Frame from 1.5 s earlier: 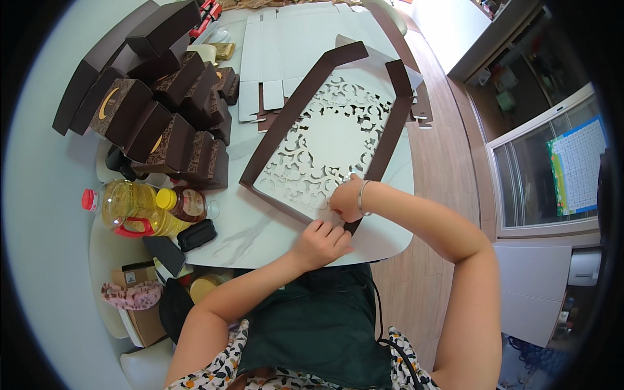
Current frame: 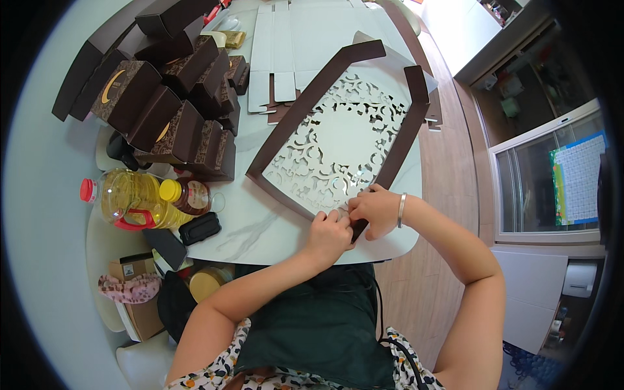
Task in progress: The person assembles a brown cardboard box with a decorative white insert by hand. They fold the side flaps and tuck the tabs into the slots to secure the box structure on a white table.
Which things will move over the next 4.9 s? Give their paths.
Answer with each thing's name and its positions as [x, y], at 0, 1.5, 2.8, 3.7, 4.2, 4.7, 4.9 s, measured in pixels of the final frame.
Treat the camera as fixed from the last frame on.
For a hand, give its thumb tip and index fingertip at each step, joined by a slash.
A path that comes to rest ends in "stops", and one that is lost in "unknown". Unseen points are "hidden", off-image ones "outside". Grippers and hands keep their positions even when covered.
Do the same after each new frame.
brown cardboard box with white cut-out panel: [345, 137] [344, 137] [354, 120] [346, 122] [354, 114] [341, 115] [339, 116]
left hand: [350, 240]/[343, 233] [262, 185]/[260, 185] [313, 187]/[313, 180] [305, 183]/[308, 178] [307, 143]/[314, 139] [302, 147]/[308, 149] [305, 174]/[308, 174]
right hand: [369, 231]/[362, 227] [336, 231]/[332, 223] [358, 176]/[354, 167] [335, 180]/[349, 171] [371, 171]/[366, 166] [333, 196]/[336, 192] [308, 193]/[312, 189]

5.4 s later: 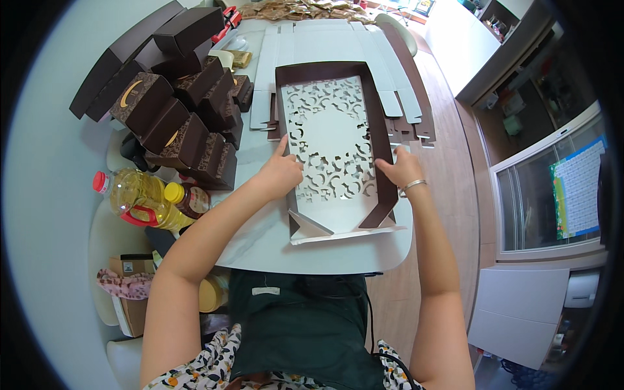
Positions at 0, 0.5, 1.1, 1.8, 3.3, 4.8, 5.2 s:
left hand: [286, 181]/[287, 185] [286, 177]/[287, 180] [275, 173]/[263, 138] [274, 174]/[262, 152] [288, 172]/[278, 148] [286, 175]/[277, 158] [318, 216]/[311, 176]
right hand: [381, 164]/[396, 157] [379, 177]/[386, 168] [372, 190]/[391, 160] [278, 168]/[277, 172] [284, 156]/[287, 154] [321, 188]/[325, 183] [318, 185]/[322, 180]

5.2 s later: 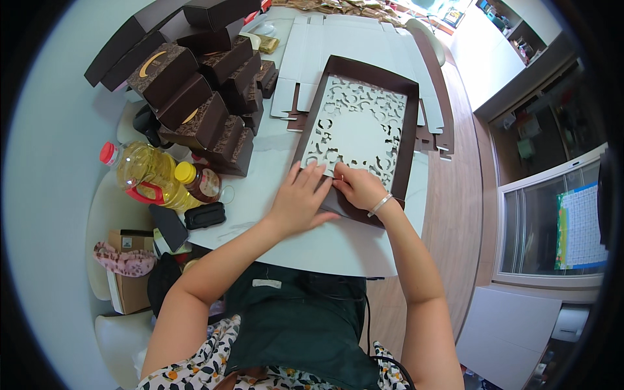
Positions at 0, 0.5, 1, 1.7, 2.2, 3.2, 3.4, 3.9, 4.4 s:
brown cardboard box with white cut-out panel: [356, 136] [351, 134] [351, 140] [353, 143] [355, 146] [362, 151] [362, 152] [367, 154] [369, 154]
left hand: [330, 214]/[330, 173] [321, 212]/[317, 174] [318, 222]/[321, 179] [314, 210]/[334, 196] [311, 205]/[329, 188] [305, 217]/[326, 194] [305, 222]/[326, 195] [311, 228]/[331, 197] [317, 222]/[332, 198]
right hand: [335, 182]/[339, 177] [365, 211]/[367, 182] [374, 217]/[373, 211] [333, 208]/[316, 194] [310, 208]/[305, 195] [346, 222]/[342, 216] [347, 223]/[346, 219] [354, 226]/[346, 223] [363, 223]/[357, 221]

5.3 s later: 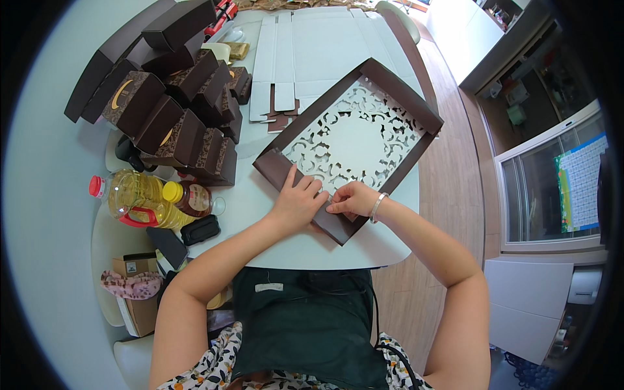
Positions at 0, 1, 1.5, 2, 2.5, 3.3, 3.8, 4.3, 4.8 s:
brown cardboard box with white cut-out panel: [355, 141] [357, 145] [358, 146] [356, 145] [357, 152] [357, 156] [356, 157] [353, 158] [352, 159]
left hand: [318, 224]/[320, 198] [322, 225]/[327, 205] [316, 217]/[313, 214] [306, 211]/[307, 206] [271, 185]/[271, 185] [266, 172]/[264, 174] [277, 192]/[276, 190] [280, 208]/[277, 201] [277, 211]/[279, 205]
right hand: [326, 210]/[337, 211] [343, 225]/[341, 224] [338, 244]/[341, 236] [330, 235]/[335, 232] [338, 243]/[335, 239] [316, 231]/[320, 224] [291, 209]/[297, 208] [287, 213]/[299, 215] [284, 223]/[295, 219]

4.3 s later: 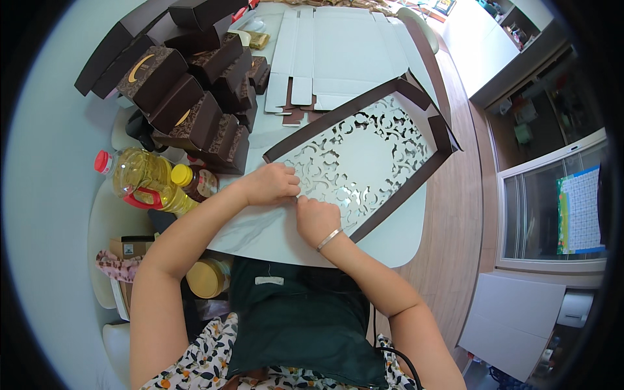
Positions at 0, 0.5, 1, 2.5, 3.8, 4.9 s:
brown cardboard box with white cut-out panel: [365, 159] [364, 160] [363, 154] [362, 165] [362, 144] [362, 157]
left hand: [288, 202]/[285, 194] [284, 204]/[288, 198] [281, 188]/[285, 187] [277, 184]/[275, 186] [270, 182]/[268, 178] [291, 194]/[289, 188]
right hand: [295, 207]/[306, 210] [290, 217]/[302, 214] [356, 231]/[351, 228] [345, 221]/[342, 218] [353, 199]/[348, 187] [317, 187]/[330, 188]

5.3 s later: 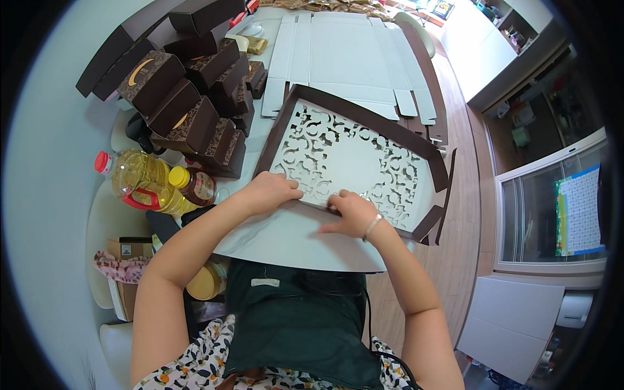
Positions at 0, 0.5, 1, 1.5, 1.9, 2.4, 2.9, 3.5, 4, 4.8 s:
brown cardboard box with white cut-out panel: [354, 163] [362, 149] [349, 139] [351, 138] [348, 134] [343, 143] [338, 142] [343, 143] [351, 149] [348, 151]
left hand: [284, 199]/[291, 197] [290, 176]/[298, 176] [294, 164]/[301, 165] [318, 188]/[318, 189] [306, 173]/[307, 175] [309, 211]/[305, 213] [293, 207]/[303, 208] [317, 234]/[320, 213] [324, 231]/[324, 210] [329, 235]/[333, 218]
right hand: [328, 218]/[335, 211] [360, 210]/[354, 204] [351, 212]/[355, 205] [333, 224]/[339, 217] [369, 240]/[368, 225] [346, 227]/[355, 225] [335, 201]/[342, 205] [331, 205]/[338, 209] [370, 212]/[379, 215] [345, 236]/[350, 224]

